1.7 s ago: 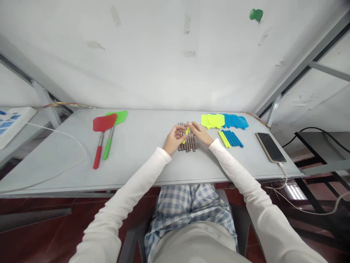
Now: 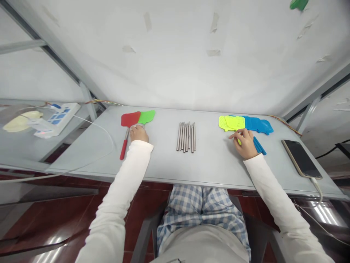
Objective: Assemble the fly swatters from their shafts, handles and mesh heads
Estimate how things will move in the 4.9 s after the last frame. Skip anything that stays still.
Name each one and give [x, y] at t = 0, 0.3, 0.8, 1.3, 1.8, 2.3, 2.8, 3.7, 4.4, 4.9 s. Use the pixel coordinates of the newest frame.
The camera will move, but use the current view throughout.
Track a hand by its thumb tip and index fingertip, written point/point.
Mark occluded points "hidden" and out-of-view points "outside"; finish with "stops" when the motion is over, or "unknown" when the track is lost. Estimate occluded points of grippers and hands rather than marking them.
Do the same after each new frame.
green mesh head: [147, 117] [202, 124] [220, 138] [245, 133] [241, 129] [241, 133] [348, 104] [224, 125] [229, 124] [229, 124]
green handle: [147, 139] [151, 138] [165, 136] [155, 135] [160, 145] [154, 149] [146, 146] hidden [189, 136] [197, 134]
telescopic metal shaft: [169, 129] [179, 130] [191, 137] [197, 134] [194, 139] [192, 143] [184, 134] [188, 116] [217, 122] [213, 127]
left hand: [143, 131]/[141, 127] [174, 133]/[179, 127] [199, 137]/[198, 137] [189, 133]/[192, 135] [210, 138]/[210, 135] [209, 142]/[204, 142] [192, 142]/[189, 142] [190, 118]/[187, 109] [195, 137]/[196, 135] [203, 136]/[204, 133]
right hand: [235, 139]/[229, 138] [230, 135]/[223, 130] [225, 134]/[224, 129] [246, 129]/[249, 128] [249, 122]/[246, 117] [244, 128]/[246, 126] outside [217, 112]/[213, 114] [244, 102]/[238, 114] [226, 118]/[218, 125]

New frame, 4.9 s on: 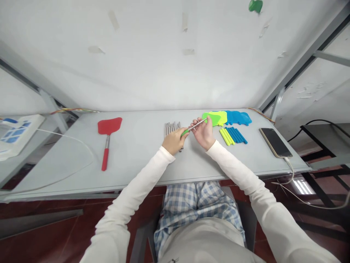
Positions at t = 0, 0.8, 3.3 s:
green handle: [184, 133] [179, 145] [219, 136]
telescopic metal shaft: [197, 124] [204, 125] [181, 134]
red mesh head: [109, 126] [109, 126] [137, 109]
red handle: [105, 159] [105, 159] [125, 146]
telescopic metal shaft: [107, 142] [107, 142] [130, 131]
left hand: [188, 134]/[190, 131] [181, 140]/[184, 144] [130, 141]/[127, 133]
right hand: [208, 115]/[202, 122] [211, 98]/[208, 110] [266, 141]/[279, 137]

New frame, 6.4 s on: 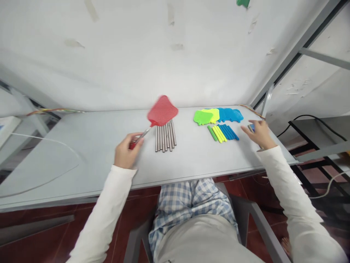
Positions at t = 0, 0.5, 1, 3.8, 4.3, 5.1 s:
red mesh head: [162, 112] [194, 119] [227, 111] [196, 118] stops
red handle: [133, 145] [144, 145] [131, 154] [169, 139] [176, 133] [169, 159]
telescopic metal shaft: [143, 134] [168, 133] [176, 133] [186, 121] [185, 124] [205, 117]
left hand: [144, 139]/[142, 134] [177, 133]/[178, 130] [167, 136]/[169, 139] [176, 137]/[175, 140] [180, 134]/[177, 130] [172, 152]/[169, 160]
right hand: [240, 126]/[249, 122] [195, 119]/[194, 116] [221, 111]/[224, 109] [214, 85]/[209, 98] [192, 114]/[190, 122] [214, 96]/[215, 107]

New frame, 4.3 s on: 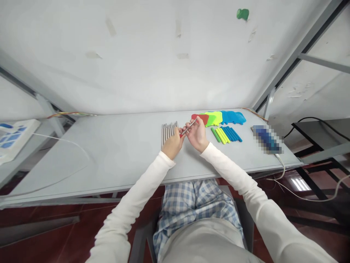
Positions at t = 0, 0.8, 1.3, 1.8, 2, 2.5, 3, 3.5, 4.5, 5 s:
red handle: [182, 134] [175, 159] [170, 139] [191, 130] [202, 132] [209, 133] [209, 133] [209, 133] hidden hidden
telescopic metal shaft: [190, 126] [209, 120] [184, 134] [182, 130] stops
left hand: [185, 135]/[182, 132] [178, 152]/[174, 160] [176, 138]/[170, 126] [198, 135]/[184, 117] [194, 136]/[193, 129] [181, 138]/[182, 137] [176, 137]/[177, 136] [173, 134]/[176, 136] [171, 136]/[170, 133] [174, 136]/[170, 135]
right hand: [197, 117]/[195, 124] [217, 100]/[218, 110] [181, 120]/[183, 121] [192, 122]/[193, 125] [198, 124]/[199, 124] [194, 133]/[192, 133] [192, 136]/[190, 135] [192, 136]/[190, 135] [194, 137]/[192, 134] [205, 130]/[207, 129]

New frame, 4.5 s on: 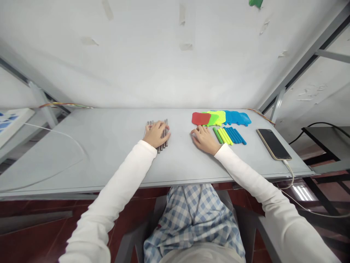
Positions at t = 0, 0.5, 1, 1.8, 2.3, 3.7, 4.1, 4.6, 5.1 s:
red mesh head: [201, 118] [201, 118] [201, 118] [201, 118] [201, 118] [199, 118] [199, 120] [202, 117] [207, 121]
red handle: hidden hidden [203, 131] [194, 133] [193, 135] [170, 144] [159, 137] [148, 130] [147, 129]
telescopic metal shaft: [180, 126] [180, 126] [172, 132] [173, 128] [171, 128] [176, 115] [185, 133] [177, 131] [179, 128]
left hand: [169, 134]/[168, 131] [172, 134]/[168, 134] [173, 135]/[170, 137] [177, 129]/[175, 128] [179, 130]/[177, 128] [177, 124]/[180, 133] [179, 135]/[180, 132] [175, 133]/[176, 129] [172, 130]/[174, 127]
right hand: [194, 136]/[192, 134] [207, 130]/[209, 129] [206, 134]/[204, 130] [195, 134]/[194, 133] [192, 135]/[192, 134] [197, 122]/[202, 114] [194, 123]/[203, 115] [197, 121]/[207, 110] [212, 119]/[213, 115]

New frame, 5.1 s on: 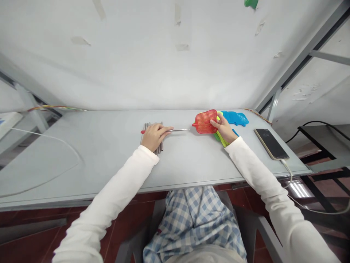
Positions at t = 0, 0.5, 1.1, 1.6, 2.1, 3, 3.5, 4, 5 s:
red mesh head: [206, 122] [204, 123] [204, 123] [205, 123] [204, 124] [206, 127] [204, 128] [202, 130] [115, 121]
red handle: [144, 131] [144, 132] [143, 132] [142, 132] [142, 136] [140, 138] [139, 139] [135, 140] [99, 158]
telescopic metal shaft: [177, 130] [178, 129] [178, 129] [178, 129] [178, 130] [179, 133] [179, 133] [176, 134] [108, 138]
left hand: [170, 132]/[172, 129] [170, 132]/[173, 128] [170, 132]/[173, 127] [170, 132]/[172, 127] [170, 133]/[172, 129] [172, 135]/[172, 134] [174, 136]/[172, 134] [170, 136]/[169, 134] [160, 135]/[159, 133]
right hand: [210, 121]/[211, 116] [210, 121]/[208, 115] [209, 121]/[208, 115] [209, 121]/[208, 115] [209, 122]/[207, 115] [209, 127]/[206, 124] [205, 129]/[202, 127] [201, 132]/[197, 130] [210, 128]/[211, 124]

